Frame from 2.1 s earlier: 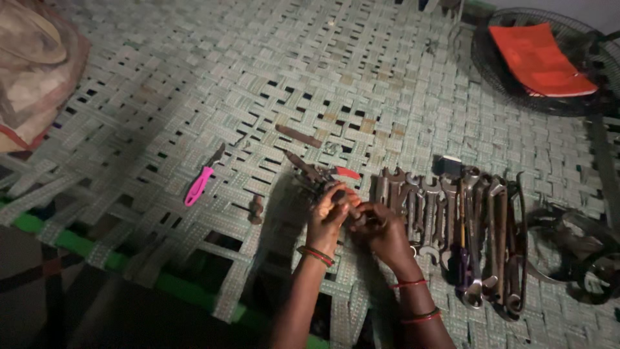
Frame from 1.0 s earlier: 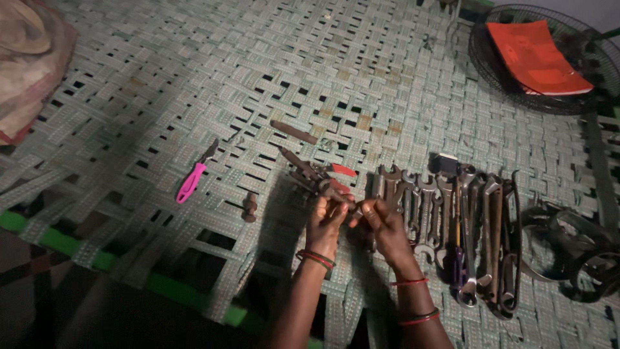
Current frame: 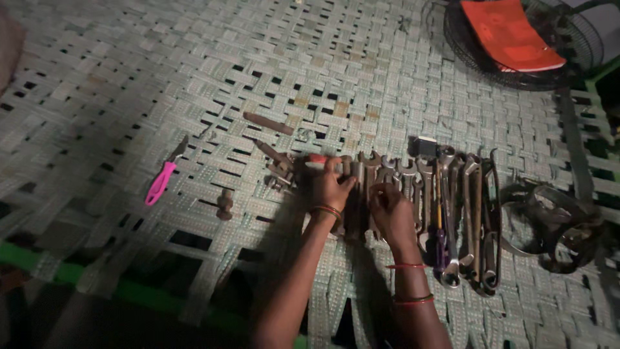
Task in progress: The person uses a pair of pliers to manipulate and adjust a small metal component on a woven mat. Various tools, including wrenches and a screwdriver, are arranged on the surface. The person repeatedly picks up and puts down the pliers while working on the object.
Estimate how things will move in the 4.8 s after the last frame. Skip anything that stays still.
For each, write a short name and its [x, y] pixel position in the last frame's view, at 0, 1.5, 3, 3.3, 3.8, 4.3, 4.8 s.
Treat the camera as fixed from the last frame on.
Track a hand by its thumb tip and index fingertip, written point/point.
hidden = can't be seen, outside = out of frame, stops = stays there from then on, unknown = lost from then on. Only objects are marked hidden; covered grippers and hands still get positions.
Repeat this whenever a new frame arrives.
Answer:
long rusty bolt with nut: [345, 179] [347, 198] [346, 200] [346, 200] [346, 199] [347, 197] [343, 186]
left hand: [354, 179]/[338, 161] [348, 202]/[350, 189] [348, 204]/[348, 188] [347, 205]/[348, 191] [349, 206]/[351, 180] [351, 205]/[349, 180] [273, 155]/[273, 148]
right hand: [374, 195]/[374, 190] [404, 194]/[405, 193] [369, 208]/[364, 199] [369, 210]/[363, 200] [367, 210]/[363, 197] [369, 208]/[364, 196] [366, 194]/[363, 187]

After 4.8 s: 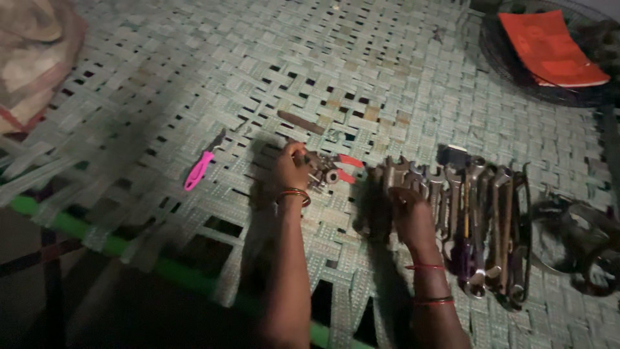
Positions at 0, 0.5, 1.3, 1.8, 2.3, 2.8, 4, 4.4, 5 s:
short rusty bolt with nut: [257, 199] [257, 199] [257, 199] [257, 199] [257, 199] [257, 199] [257, 199] [272, 195] [293, 190]
flat rusty metal bar: [300, 122] [300, 122] [300, 122] [290, 121] [308, 130] [308, 130] [336, 198] [334, 200] [307, 209]
red-handled pliers: [339, 166] [350, 168] [344, 192] stops
left hand: [303, 153]/[304, 146] [355, 187]/[353, 157] [314, 155]/[313, 150] [313, 146]/[313, 139] [324, 170]/[314, 163] [327, 155]/[324, 137] [328, 208]/[331, 207] [281, 203]/[279, 192] [297, 192]/[292, 182]
right hand: [395, 197]/[393, 190] [368, 207]/[363, 201] [359, 219]/[358, 207] [357, 222]/[355, 211] [353, 221]/[349, 207] [355, 215]/[354, 200] [336, 222]/[341, 222] [335, 223]/[340, 224] [323, 235]/[317, 212]

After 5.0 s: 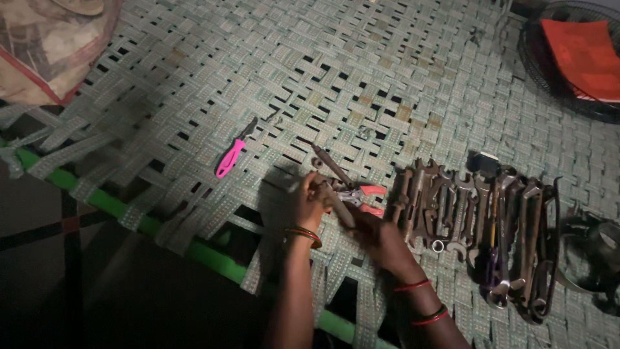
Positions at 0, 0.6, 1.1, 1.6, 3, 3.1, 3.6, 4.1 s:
short rusty bolt with nut: [319, 186] [370, 198] [383, 205] [387, 209] [381, 204] [380, 203] [374, 204] [380, 203]
left hand: [324, 189]/[319, 178] [368, 200]/[360, 186] [377, 204]/[372, 189] [384, 208]/[380, 197] [377, 200]/[371, 194] [374, 201]/[368, 193] [366, 196]/[360, 191] [373, 197]/[370, 190]
right hand: [352, 234]/[348, 211] [387, 206]/[374, 210] [402, 206]/[391, 205] [399, 209]/[390, 211] [391, 220]/[392, 206] [392, 212]/[390, 204] [391, 203]/[385, 207] [394, 205]/[391, 206]

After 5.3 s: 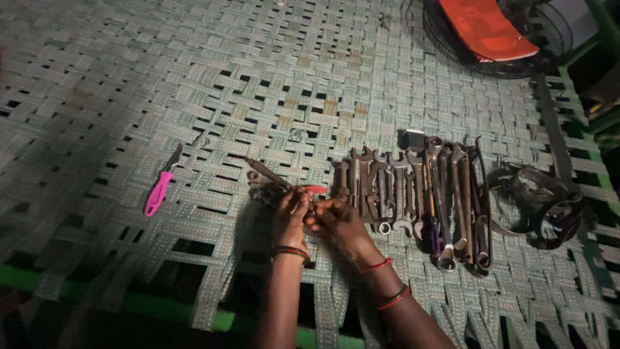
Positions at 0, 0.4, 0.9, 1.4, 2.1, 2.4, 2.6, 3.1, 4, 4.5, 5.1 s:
short rusty bolt with nut: [311, 205] [320, 203] [320, 202] [318, 203] [320, 202] [321, 202] [323, 202] [322, 199] [332, 201] stops
left hand: [304, 196]/[303, 190] [311, 198]/[313, 190] [314, 197]/[315, 188] [306, 195]/[308, 188] [311, 201]/[311, 191] [314, 200]/[311, 190] [313, 200]/[314, 191] [316, 199]/[316, 188] [325, 197]/[327, 193] [325, 198]/[320, 190] [327, 198]/[328, 189]
right hand: [321, 211]/[316, 207] [328, 217]/[327, 205] [329, 209]/[328, 201] [327, 201]/[327, 205] [333, 197]/[324, 199] [330, 204]/[327, 202] [336, 196]/[327, 201] [332, 201]/[327, 200] [344, 192]/[335, 197] [339, 203]/[341, 196] [345, 197]/[343, 192]

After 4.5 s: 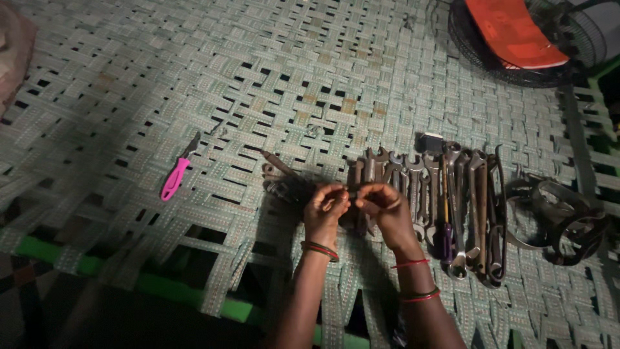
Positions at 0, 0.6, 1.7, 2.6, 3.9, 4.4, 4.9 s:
left hand: [344, 196]/[339, 187] [346, 196]/[347, 187] [342, 207]/[343, 202] [349, 209]/[343, 206] [347, 206]/[340, 204] [347, 206]/[341, 201] [347, 205]/[343, 199]
right hand: [358, 201]/[361, 194] [365, 196]/[363, 191] [350, 199]/[343, 208] [351, 202]/[346, 202] [362, 204]/[357, 195] [361, 202]/[351, 195] [364, 204]/[361, 188]

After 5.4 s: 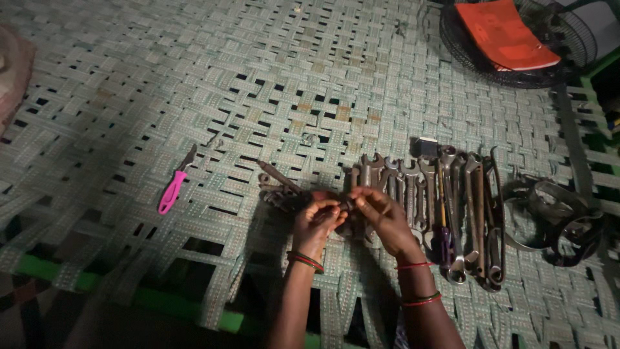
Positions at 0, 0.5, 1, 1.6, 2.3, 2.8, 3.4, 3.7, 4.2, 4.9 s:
left hand: [336, 211]/[335, 205] [339, 209]/[336, 208] [339, 210]/[339, 210] [340, 210]/[340, 211] [342, 213]/[340, 212] [353, 220]/[346, 210] [360, 226]/[355, 204] [355, 237]/[352, 213] [360, 245]/[359, 218] [335, 226]/[329, 209]
right hand: [360, 203]/[354, 193] [358, 204]/[352, 198] [359, 209]/[357, 184] [364, 197]/[362, 184] [364, 207]/[367, 185] [356, 211]/[353, 195] [408, 219]/[399, 191] [400, 222]/[402, 198] [382, 257]/[373, 228] [391, 223]/[392, 229]

